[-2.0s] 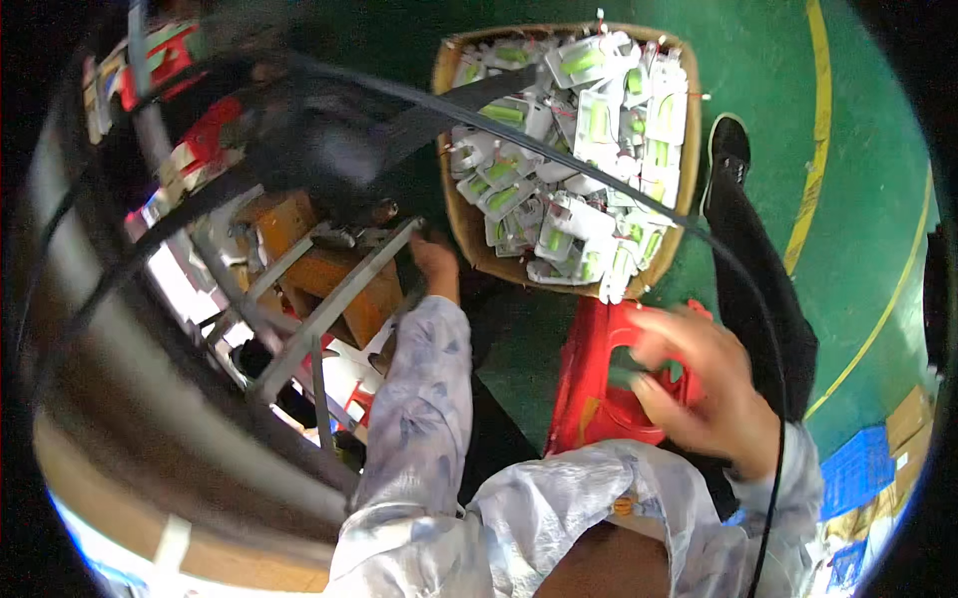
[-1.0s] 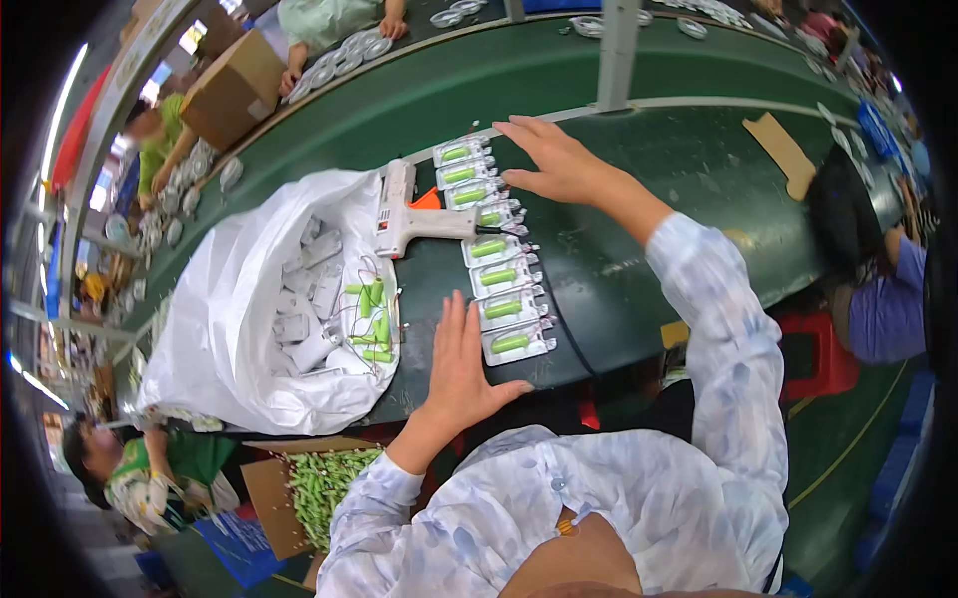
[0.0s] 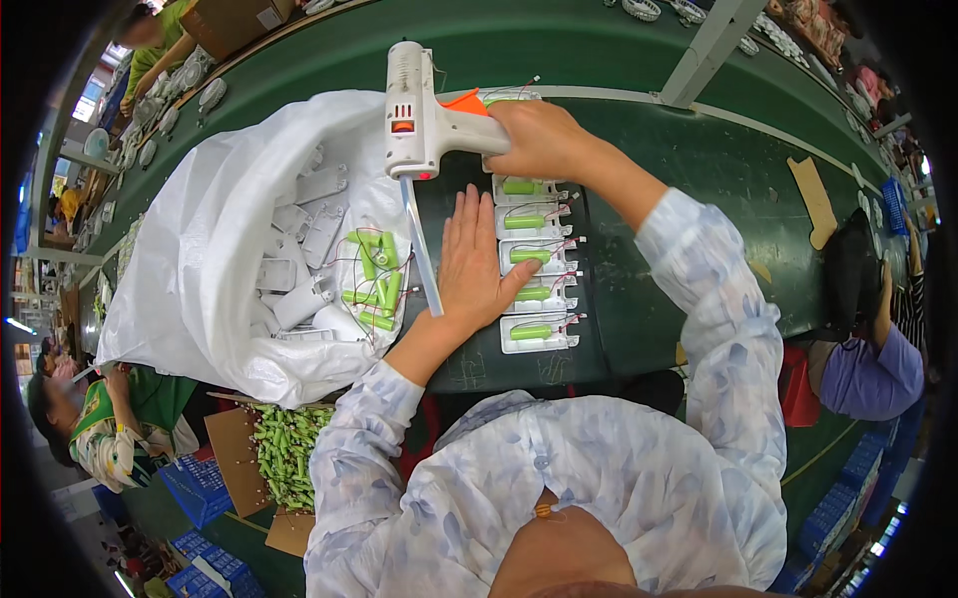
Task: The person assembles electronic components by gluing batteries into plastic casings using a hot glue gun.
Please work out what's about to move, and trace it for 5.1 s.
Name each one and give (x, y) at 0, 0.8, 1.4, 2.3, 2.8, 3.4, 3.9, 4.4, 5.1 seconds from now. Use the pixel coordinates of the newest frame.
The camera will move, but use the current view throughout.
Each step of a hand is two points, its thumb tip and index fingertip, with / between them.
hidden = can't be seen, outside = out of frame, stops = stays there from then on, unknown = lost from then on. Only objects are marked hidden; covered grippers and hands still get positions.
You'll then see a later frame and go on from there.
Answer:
white hot glue gun with orange trigger: (422, 126) (410, 137) (482, 115) (650, 126) (852, 212) (777, 262) (813, 245) (842, 264) (871, 315)
row of white casings fitted with green batteries: (531, 232) (517, 235) (572, 230) (716, 231) (701, 216) (696, 210) (733, 230) (739, 209) (766, 234)
left hand: (533, 265)/(484, 198) (525, 352)/(508, 249) (573, 348)/(567, 245) (714, 323)/(716, 238) (692, 189)/(666, 140) (697, 132)/(669, 101) (737, 141)/(713, 113) (720, 240)/(722, 182) (747, 303)/(765, 299)
right hand: (494, 162)/(498, 129) (454, 180)/(461, 146) (521, 160)/(526, 129) (656, 164)/(649, 124) (788, 252)/(790, 228) (681, 294)/(684, 268) (734, 270)/(736, 249) (768, 275)/(761, 258) (815, 311)/(808, 301)

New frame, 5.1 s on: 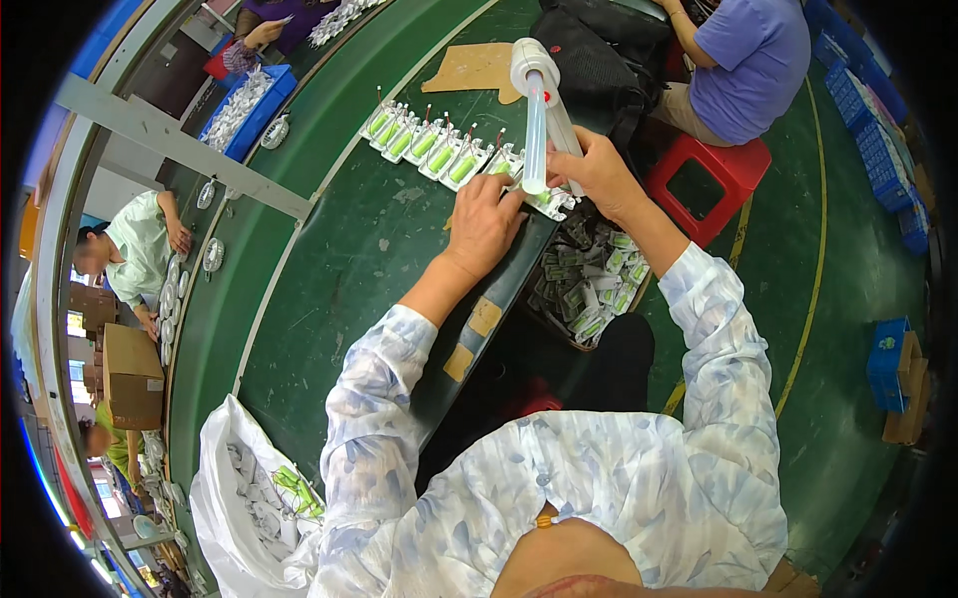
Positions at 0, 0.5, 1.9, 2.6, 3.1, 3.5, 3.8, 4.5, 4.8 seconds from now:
white hot glue gun with orange trigger: (539, 87) (529, 78) (413, 216) (489, 124) (521, 95) (502, 92) (481, 89) stops
white woven sack: (251, 501) (251, 501) (251, 501) (251, 501) (269, 521) (281, 510) (264, 517) (229, 500) (279, 459)
row of white casings fitted with green batteries: (463, 163) (448, 157) (412, 142) stops
left hand: (521, 217)/(524, 196) (541, 201)/(527, 188) (293, 501)/(277, 489) (275, 470)/(264, 454) (290, 584)/(288, 590) outside (244, 597)/(244, 592) (155, 588)/(151, 576) (263, 595)/(256, 591)
right hand: (541, 155)/(539, 151) (533, 156)/(526, 151) (474, 198)/(457, 177) (541, 140)/(536, 120) (569, 100)/(560, 83) (358, 253)/(361, 239) (289, 557)/(286, 531) (148, 371)/(159, 390) (170, 325)/(174, 347)

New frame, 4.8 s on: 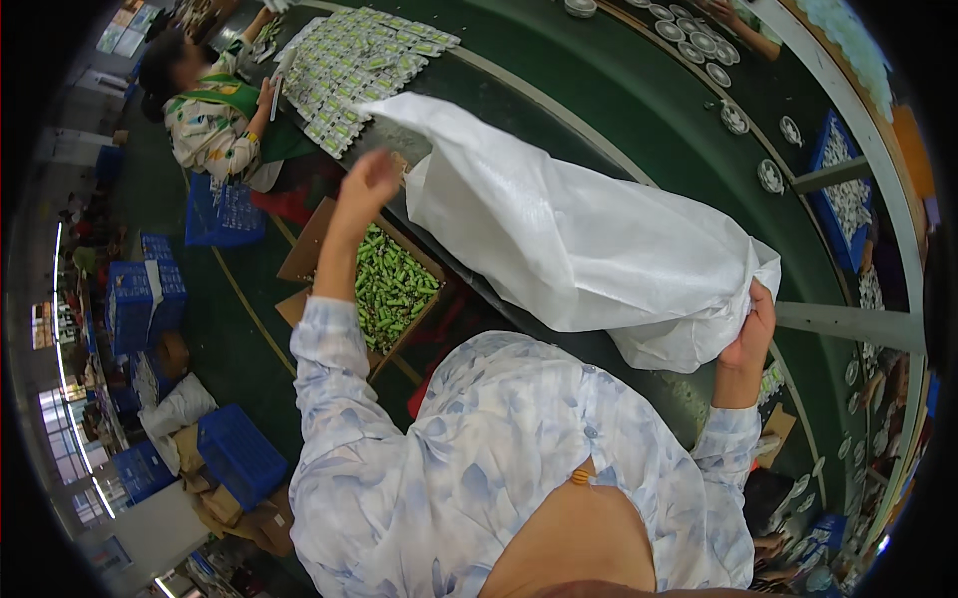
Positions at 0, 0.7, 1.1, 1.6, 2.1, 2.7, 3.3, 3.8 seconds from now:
white woven sack: (576, 239) (561, 223) (641, 271) (676, 278) (667, 239) (587, 154) (558, 103) (460, 57)
heap of empty white plastic casings: hidden hidden hidden hidden hidden (683, 386) (676, 367) (655, 319)
left hand: (401, 183)/(388, 150) (378, 158)/(382, 139) (434, 135)/(445, 114) (529, 109)/(539, 95) (441, 1)/outside outside outside outside
right hand: (751, 279)/(732, 255) (756, 293)/(740, 273) (815, 372)/(809, 352) (816, 383)/(813, 365) (815, 364)/(812, 343) (783, 282)/(778, 266) (740, 243)/(730, 223) (661, 173)/(646, 155)

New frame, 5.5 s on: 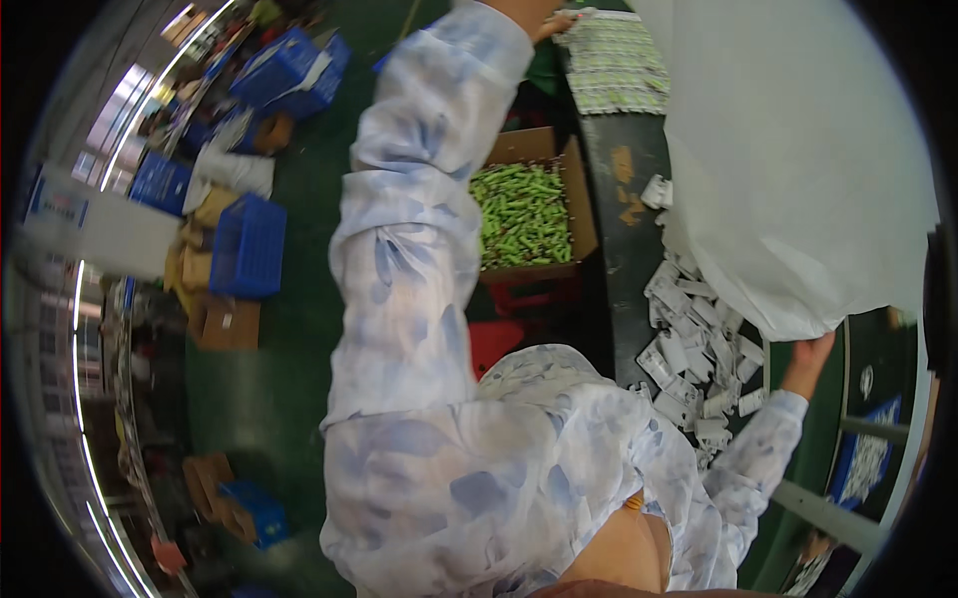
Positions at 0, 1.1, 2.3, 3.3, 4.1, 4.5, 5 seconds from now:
white woven sack: (786, 164) (575, 262) (565, 268) (282, 353) stops
heap of empty white plastic casings: (696, 344) (696, 344) (696, 344) (696, 344) (696, 344) (684, 356) (693, 366)
right hand: (824, 307)/(817, 292) (539, 339)/(532, 320) (597, 388)/(595, 378) (626, 349)/(622, 340) (611, 408)/(606, 387) (613, 450)/(615, 433) (633, 486)/(635, 471)

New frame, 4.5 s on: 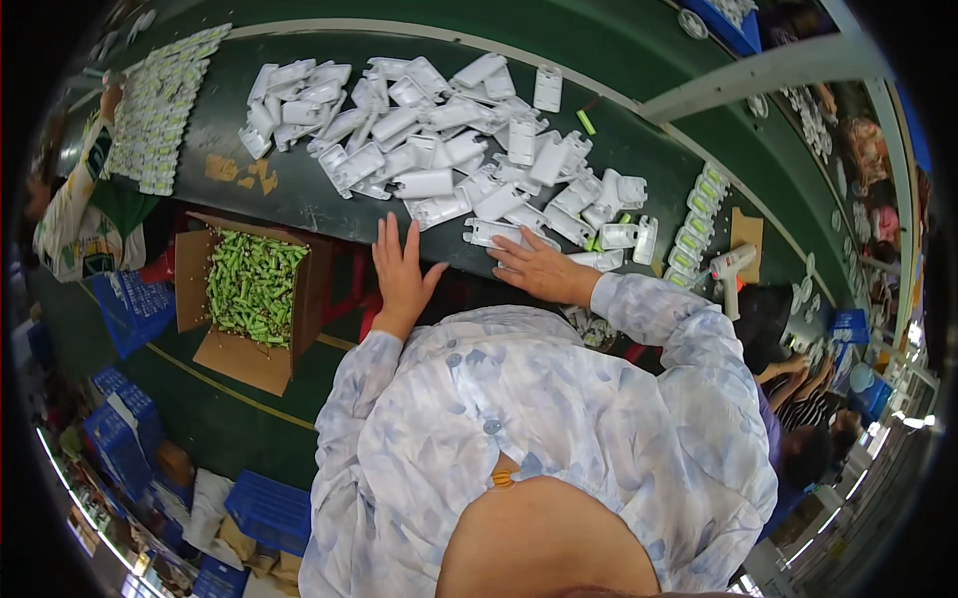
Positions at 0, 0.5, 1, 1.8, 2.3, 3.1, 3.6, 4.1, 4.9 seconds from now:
heap of empty white plastic casings: (449, 149) (506, 138) (435, 121) (417, 141) (423, 160) (409, 150) (449, 78) (457, 126) (457, 126)
red plastic stool: (391, 340) (391, 340) (391, 340) (398, 358) (393, 369) (375, 336) (359, 304) hidden hidden
left hand: (439, 263)/(417, 222) (440, 195)/(435, 164) (468, 218)/(468, 185) (445, 320)/(439, 303) (473, 278)/(476, 265) (445, 198)/(452, 189) (299, 263)/(297, 250) (289, 253)/(269, 229) (284, 255)/(268, 238)
right hand: (518, 279)/(499, 268) (574, 267)/(556, 258) (513, 102)/(515, 66) (528, 76)/(534, 58) (534, 128)/(528, 91) (416, 80)/(427, 57) (404, 70)/(409, 34) (441, 254)/(431, 222) (486, 257)/(482, 246)

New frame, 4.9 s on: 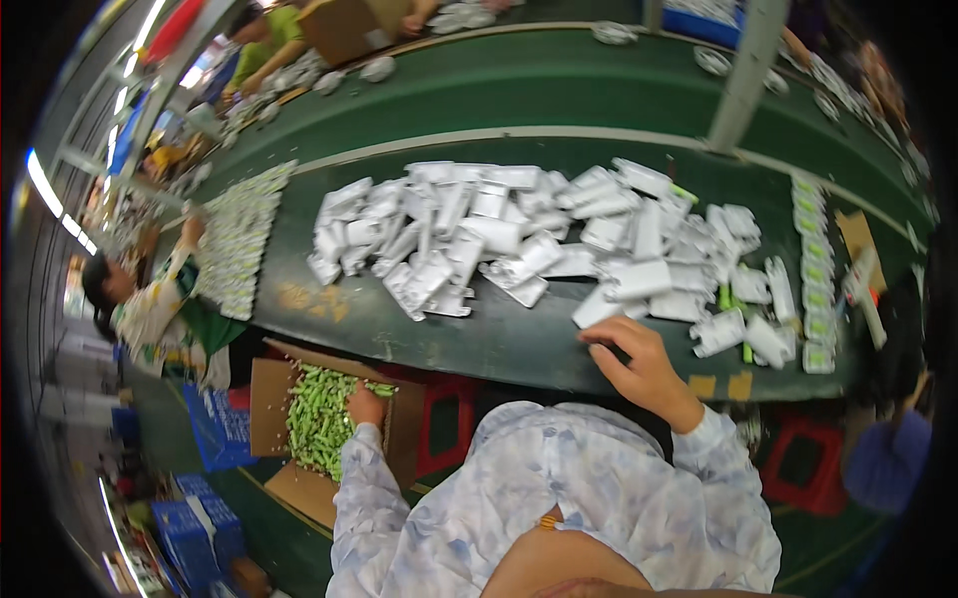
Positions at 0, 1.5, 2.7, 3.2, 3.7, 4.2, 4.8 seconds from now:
handful of green wired batteries: (374, 390) (302, 258) (609, 228) stops
white plastic casing: hidden hidden (731, 218) (731, 218) (731, 218) (755, 227) (754, 183)
white plastic casing: (780, 287) (780, 287) (780, 287) (780, 287) (780, 287) (771, 265) (751, 220)
white plastic casing: (766, 341) (766, 341) (766, 341) (753, 328) (750, 320) stops
white plastic casing: hidden hidden (802, 319) (802, 319) (802, 319) (802, 319) (815, 275)
single green battery: hidden hidden (561, 352) (551, 351) (590, 278) stops
left hand: (379, 393)/(360, 375) (290, 251)/(286, 222) (539, 303)/(548, 285) (537, 352)/(556, 340) (667, 236)/(675, 227) (743, 240)/(758, 212) (752, 196)/(763, 179)
right hand: (595, 349)/(588, 336) (579, 355)/(574, 342) (752, 359)/(768, 349) (739, 347)/(767, 322) (772, 331)/(782, 321) (757, 288)/(779, 269) (762, 305)/(779, 306)

